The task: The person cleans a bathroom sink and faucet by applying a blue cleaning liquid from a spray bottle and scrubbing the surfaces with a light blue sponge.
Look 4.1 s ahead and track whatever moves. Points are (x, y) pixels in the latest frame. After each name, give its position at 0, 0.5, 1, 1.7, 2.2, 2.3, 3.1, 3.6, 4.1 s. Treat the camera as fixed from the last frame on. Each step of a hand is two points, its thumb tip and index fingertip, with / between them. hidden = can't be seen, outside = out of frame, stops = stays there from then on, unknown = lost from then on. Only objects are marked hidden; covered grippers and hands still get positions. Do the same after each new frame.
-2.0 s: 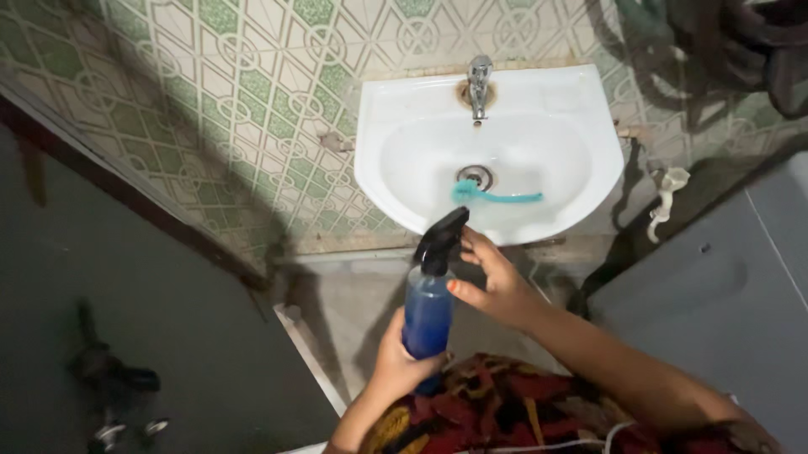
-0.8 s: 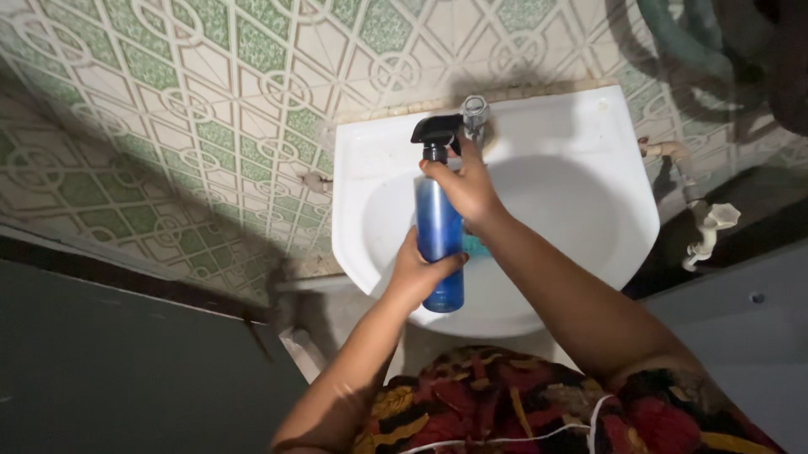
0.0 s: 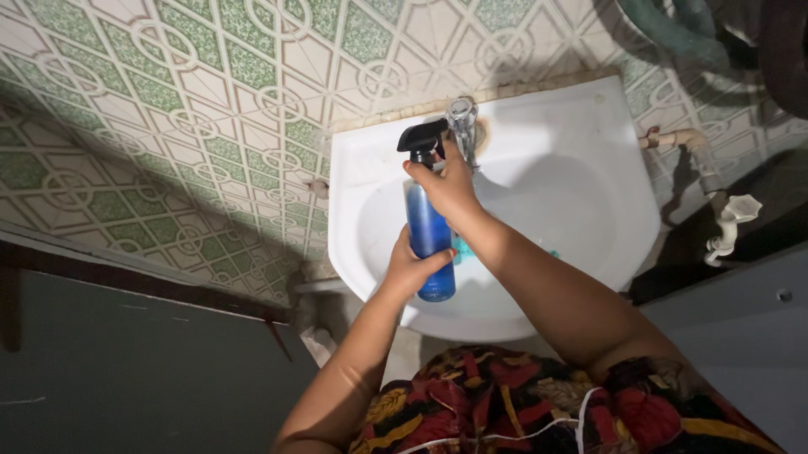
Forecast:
blue spray bottle with black trigger: (429, 214) (415, 223) (354, 245) (360, 246) (357, 246) (361, 254) stops
light blue scrub brush with handle: (470, 250) (470, 250) (473, 252) (476, 186) (427, 152) (441, 155) (442, 166) (461, 155) (458, 164)
left hand: (451, 253)/(435, 224) (441, 267)/(425, 233) (398, 275)/(373, 249) (406, 266)/(376, 246) (403, 266)/(374, 247) (405, 272)/(373, 247) stops
right hand: (407, 166)/(421, 145) (446, 174)/(451, 153) (493, 260)/(495, 256) (510, 186)/(506, 174) (482, 153)/(465, 143) (493, 157)/(479, 150) (485, 162)/(480, 153) (485, 144)/(477, 145) (483, 161)/(477, 162)

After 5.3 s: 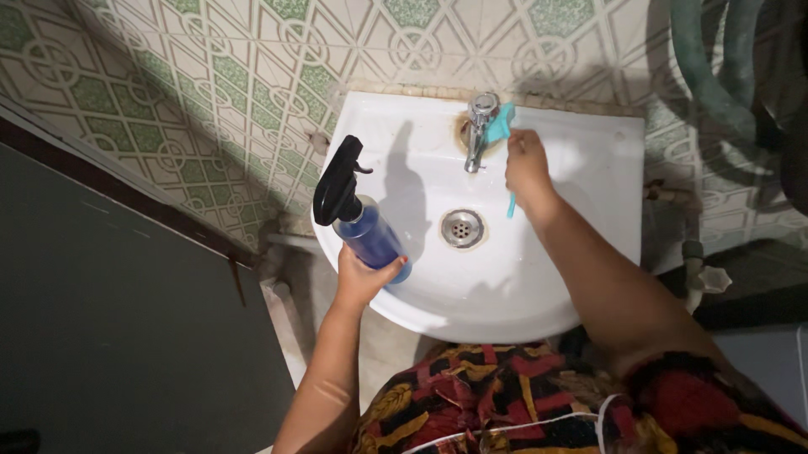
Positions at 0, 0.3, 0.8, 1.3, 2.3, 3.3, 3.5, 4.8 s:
light blue scrub brush with handle: (508, 136) (505, 140) (505, 143) (507, 138) (508, 138) (507, 111) (509, 122) (512, 124)
right hand: (512, 138)/(507, 137) (511, 142)/(504, 141) (510, 144)/(502, 142) (512, 138)/(509, 136) (514, 141)/(510, 139) (513, 116)/(512, 122) (517, 127)/(516, 121) (520, 125)/(515, 120)

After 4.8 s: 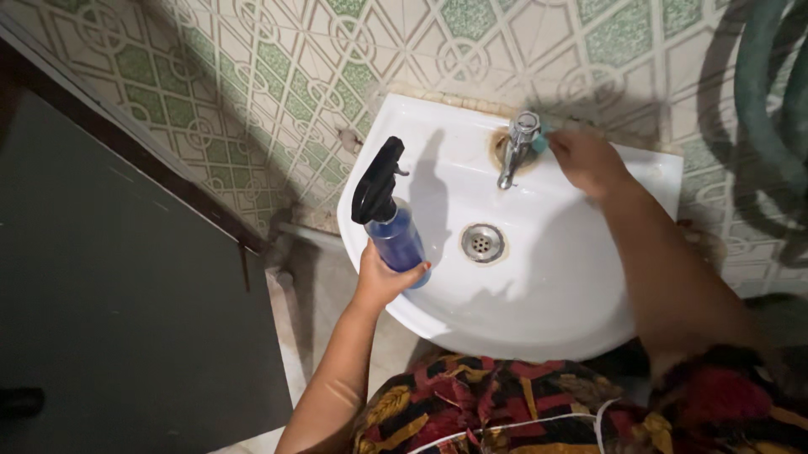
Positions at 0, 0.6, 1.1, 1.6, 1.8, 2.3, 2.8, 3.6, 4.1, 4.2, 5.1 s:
blue spray bottle with black trigger: (391, 230) (395, 232) (402, 236) (412, 237) (411, 234) (417, 239) (423, 241) (420, 241) stops
light blue scrub brush with handle: (544, 143) (545, 148) (539, 153) (537, 158) (533, 176) (533, 175) (531, 175) (539, 140) (540, 152) (542, 150) (587, 180)
left hand: (427, 265)/(398, 223) (424, 266)/(399, 226) (429, 273)/(405, 228) (436, 276)/(412, 232) (435, 274)/(410, 230) (438, 276)/(414, 233) (442, 276)/(414, 237) (441, 277)/(415, 238) (439, 279)/(412, 238) (439, 278)/(413, 238) (438, 277)/(414, 231)
right hand: (552, 145)/(547, 139) (550, 154)/(550, 147) (545, 156)/(544, 151) (544, 160)/(545, 157) (540, 187)/(541, 181) (538, 188)/(539, 182) (536, 188)/(538, 184) (538, 150)/(540, 149) (544, 161)/(547, 158) (545, 164)/(548, 162) (581, 183)/(602, 166)

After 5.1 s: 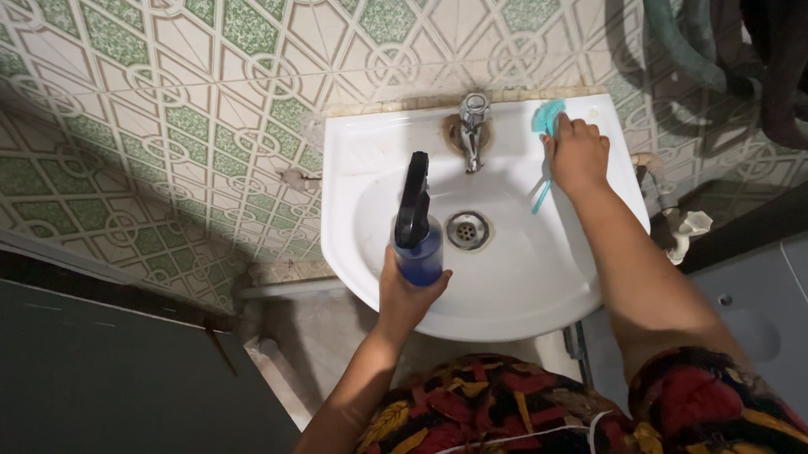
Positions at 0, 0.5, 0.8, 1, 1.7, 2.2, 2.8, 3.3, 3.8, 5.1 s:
blue spray bottle with black trigger: (418, 241) (417, 241) (417, 235) (434, 225) (566, 193) (554, 177) (550, 168) (554, 161) (556, 167) (555, 207)
light blue scrub brush with handle: (552, 136) (552, 141) (536, 128) stops
left hand: (451, 274)/(413, 237) (451, 274)/(414, 240) (450, 271)/(412, 237) (456, 265)/(425, 232) (439, 266)/(426, 240) (436, 268)/(426, 247) stops
right hand: (546, 141)/(561, 119) (543, 146)/(565, 134) (477, 221)/(490, 167) (427, 252)/(456, 165) (549, 164)/(533, 127) (535, 145)/(516, 125) (532, 137)/(512, 115) (534, 124)/(518, 110) (532, 130)/(515, 115) (522, 174)/(508, 162)

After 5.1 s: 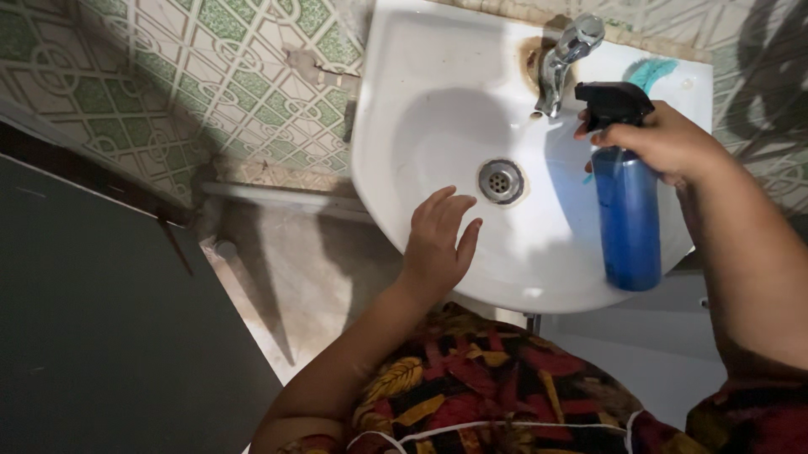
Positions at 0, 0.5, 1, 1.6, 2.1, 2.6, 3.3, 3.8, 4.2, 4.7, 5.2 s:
blue spray bottle with black trigger: (625, 189) (626, 194) (625, 191) (624, 179) (624, 174) (710, 162) (644, 191) outside outside outside outside
left hand: (477, 223)/(473, 203) (476, 223)/(473, 201) (477, 223)/(472, 203) (475, 222)/(471, 201) (475, 222)/(470, 201) (477, 226)/(474, 208) (609, 261)/(575, 190) (753, 367)/(785, 287) outside outside outside
right hand: (602, 141)/(586, 122) (596, 144)/(580, 135) (595, 142)/(583, 129) (592, 123)/(581, 119) (601, 122)/(586, 113) (737, 109)/(760, 27) (675, 155)/(714, 89) (791, 332)/outside outside outside outside

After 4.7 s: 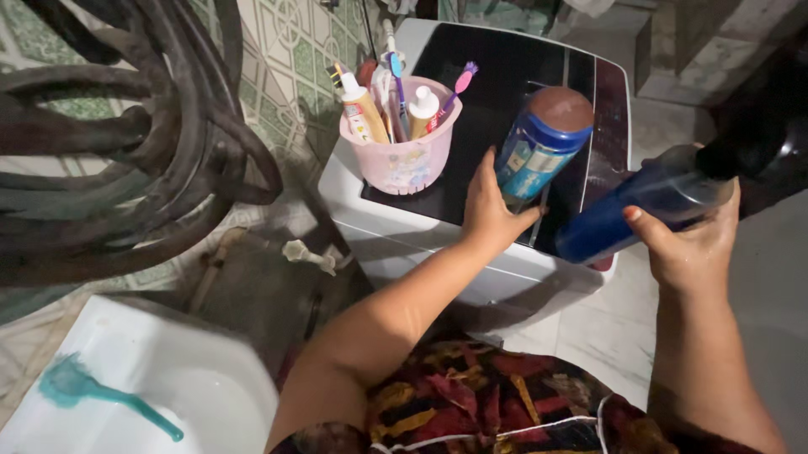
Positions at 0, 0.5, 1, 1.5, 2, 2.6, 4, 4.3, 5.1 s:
blue spray bottle with black trigger: (663, 192) (647, 180) (599, 144) (562, 160) (567, 193) hidden hidden hidden hidden
light blue scrub brush with handle: (107, 395) (107, 395) (107, 395) (107, 395) (107, 395) (107, 395) (23, 378) (6, 387) (30, 407)
blue jar with brown top: (540, 148) (518, 96) (520, 64) (516, 116) (516, 116) hidden hidden hidden hidden
left hand: (544, 211)/(497, 149) (527, 149)/(478, 104) (523, 131)/(474, 102) (463, 245)/(452, 212) (397, 300)/(391, 267) outside outside outside outside
right hand: (628, 211)/(684, 165) (612, 196)/(663, 154) (568, 166)/(614, 109) (532, 182)/(584, 124) (554, 231)/(619, 171) (468, 313)/(446, 283) (80, 343)/(79, 337) (71, 347)/(71, 339) (113, 348)/(112, 343)

